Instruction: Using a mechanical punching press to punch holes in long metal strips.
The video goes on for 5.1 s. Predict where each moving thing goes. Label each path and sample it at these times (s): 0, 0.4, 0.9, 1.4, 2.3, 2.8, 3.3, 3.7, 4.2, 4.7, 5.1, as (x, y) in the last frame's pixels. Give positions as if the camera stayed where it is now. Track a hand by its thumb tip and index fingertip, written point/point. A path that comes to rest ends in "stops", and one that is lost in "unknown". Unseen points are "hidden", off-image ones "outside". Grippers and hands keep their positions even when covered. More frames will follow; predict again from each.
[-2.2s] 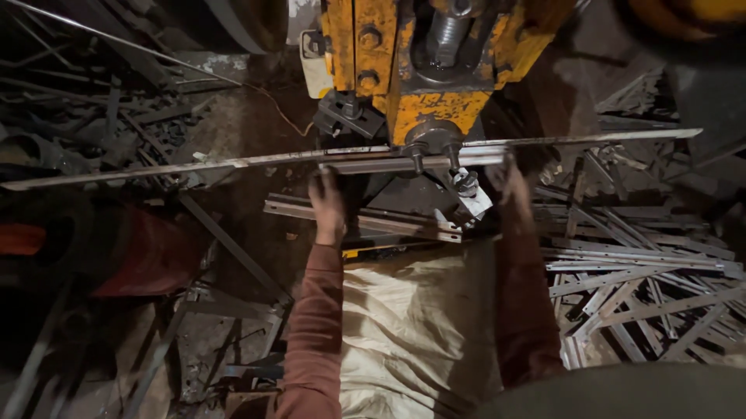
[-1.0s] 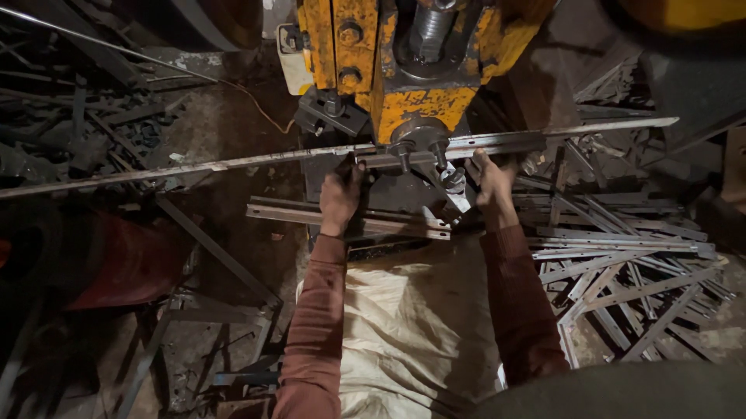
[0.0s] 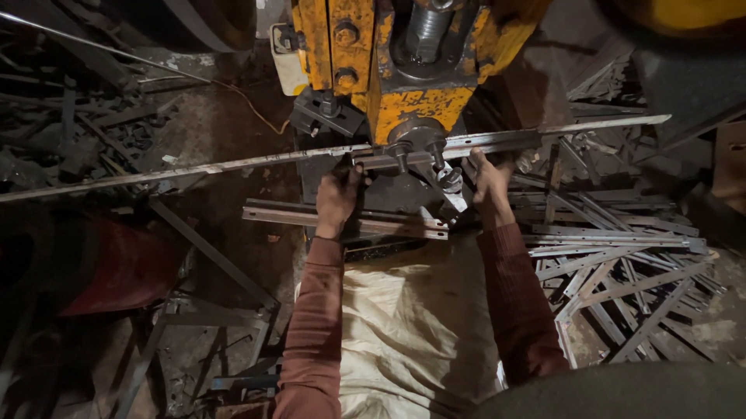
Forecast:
short punched metal angle strip: (446, 150) (448, 159) (451, 154) (451, 155) (455, 155) (468, 156) stops
left hand: (360, 165)/(362, 173) (360, 174)/(362, 179) (363, 169)/(367, 181) (363, 171)/(366, 179) (370, 176)/(355, 185) (384, 177)/(361, 187) (389, 178)/(363, 188) (389, 179)/(362, 190) (386, 179)/(362, 188) (387, 180)/(361, 190) (384, 184)/(359, 194)
right hand: (508, 155)/(488, 144) (479, 157)/(496, 150) (474, 152)/(485, 148) (462, 153)/(468, 153) (478, 155)/(474, 149) (486, 154)/(481, 149) (489, 154)/(497, 150) (492, 152)/(484, 149) (492, 151)/(496, 145) (497, 175)/(508, 152) (489, 158)/(493, 150)

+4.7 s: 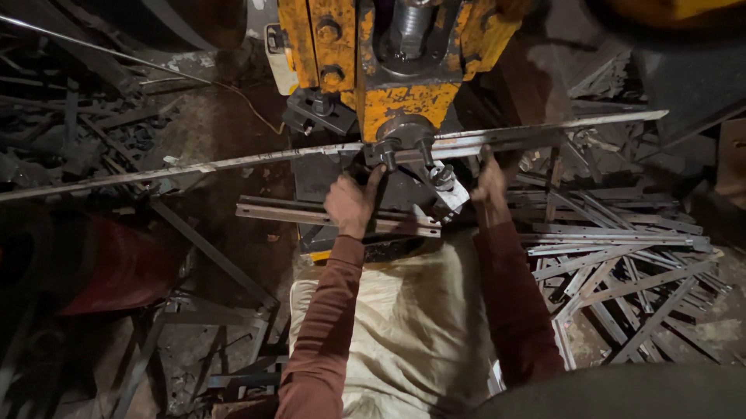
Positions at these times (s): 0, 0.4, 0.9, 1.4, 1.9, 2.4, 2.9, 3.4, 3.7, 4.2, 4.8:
short punched metal angle strip: (467, 148) (469, 149) (472, 149) (472, 146) (530, 151) hidden hidden hidden hidden hidden hidden
short punched metal angle strip: (338, 215) (338, 215) (338, 215) (338, 215) (338, 215) (336, 215) (316, 218) (286, 180) stops
left hand: (385, 170)/(360, 181) (382, 174)/(358, 184) (387, 171)/(365, 178) (387, 172)/(362, 183) (384, 176)/(364, 188) (429, 217)/(429, 204) (365, 225)/(359, 204) (340, 172)/(340, 173) (321, 178)/(318, 170) stops
right hand: (498, 167)/(509, 145) (489, 150)/(493, 143) (511, 172)/(509, 162) (494, 141)/(499, 139) (535, 156)/(528, 134) (512, 187)/(533, 176) (321, 249)/(310, 212) (354, 211)/(369, 173) stops

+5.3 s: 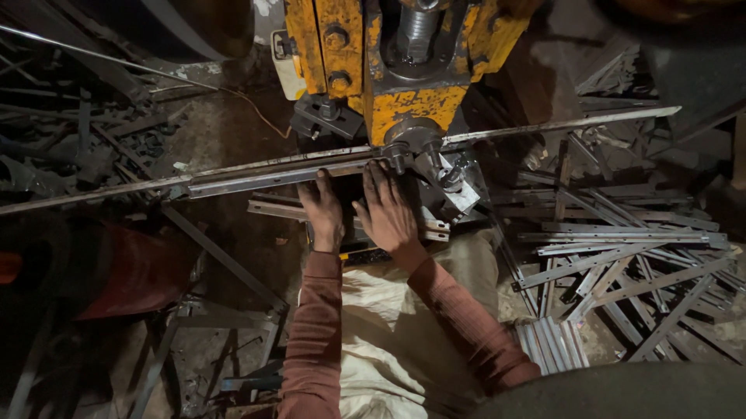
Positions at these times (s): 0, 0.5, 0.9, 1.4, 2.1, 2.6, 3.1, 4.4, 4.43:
short punched metal angle strip: (290, 177) (291, 169) (292, 171) (290, 171) (313, 166) (331, 164) (335, 163) (377, 153) (378, 153)
left hand: (320, 172)/(318, 167) (319, 170)/(316, 161) (322, 167)/(320, 163) (321, 164)/(317, 159) (320, 165)/(327, 164) (321, 168)/(322, 161) (315, 166)/(325, 175) (303, 168)/(294, 164) (303, 168)/(293, 164)
right hand: (355, 204)/(368, 167) (354, 201)/(366, 164) (356, 199)/(369, 164) (355, 201)/(370, 164) (360, 200)/(384, 164) (375, 192)/(404, 158) (467, 160)/(494, 146) (458, 147)/(471, 136) (458, 147)/(471, 136)

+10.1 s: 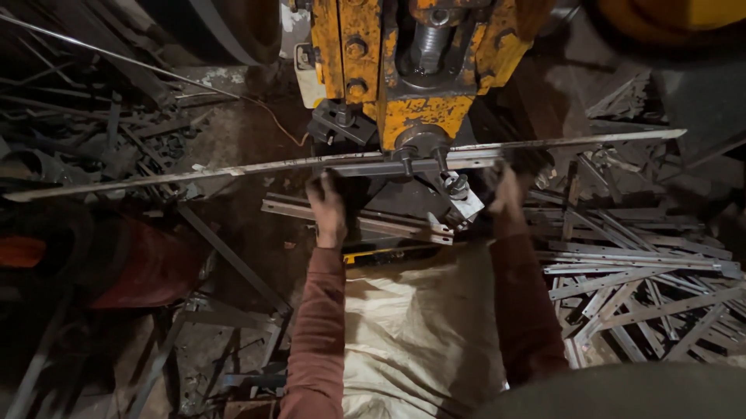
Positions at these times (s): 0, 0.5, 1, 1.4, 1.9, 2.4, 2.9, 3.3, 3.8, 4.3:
short punched metal angle strip: (417, 164) (449, 161) stops
left hand: (327, 174)/(326, 169) (357, 175)/(353, 164) (353, 174)/(350, 163) (354, 174)/(350, 164) (354, 174)/(350, 163) (356, 175)/(352, 167) (358, 175)/(353, 165) (358, 176)/(355, 168) (359, 177)/(355, 166) (359, 175)/(351, 160)
right hand: (496, 160)/(489, 159) (503, 164)/(514, 152) (485, 163)/(479, 161) (480, 165)/(515, 156) (483, 163)/(512, 156) stops

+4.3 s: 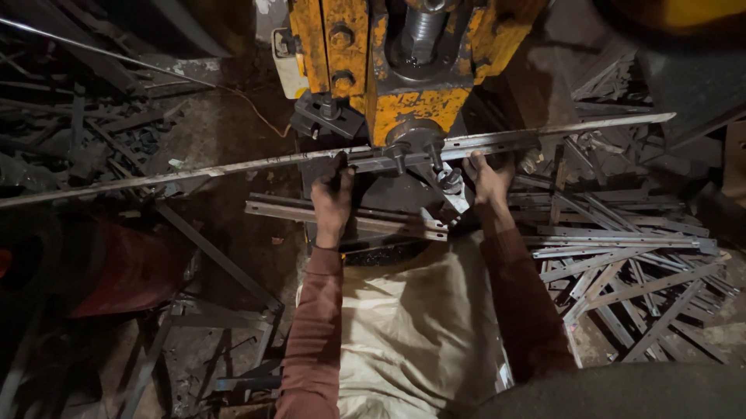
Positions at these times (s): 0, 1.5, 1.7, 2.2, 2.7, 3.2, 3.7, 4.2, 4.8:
short punched metal angle strip: (443, 152) (447, 154) (454, 154) (470, 150) stops
left hand: (350, 169)/(341, 154) (354, 171)/(346, 158) (362, 177)/(353, 167) (382, 177)/(363, 167) (385, 171)/(354, 186) (387, 171)/(356, 182) (386, 171)/(355, 180) (386, 171)/(359, 169) (386, 170)/(360, 170)
right hand: (475, 152)/(505, 142) (475, 150)/(483, 148) (488, 153)/(486, 147) (499, 148)/(510, 136) stops

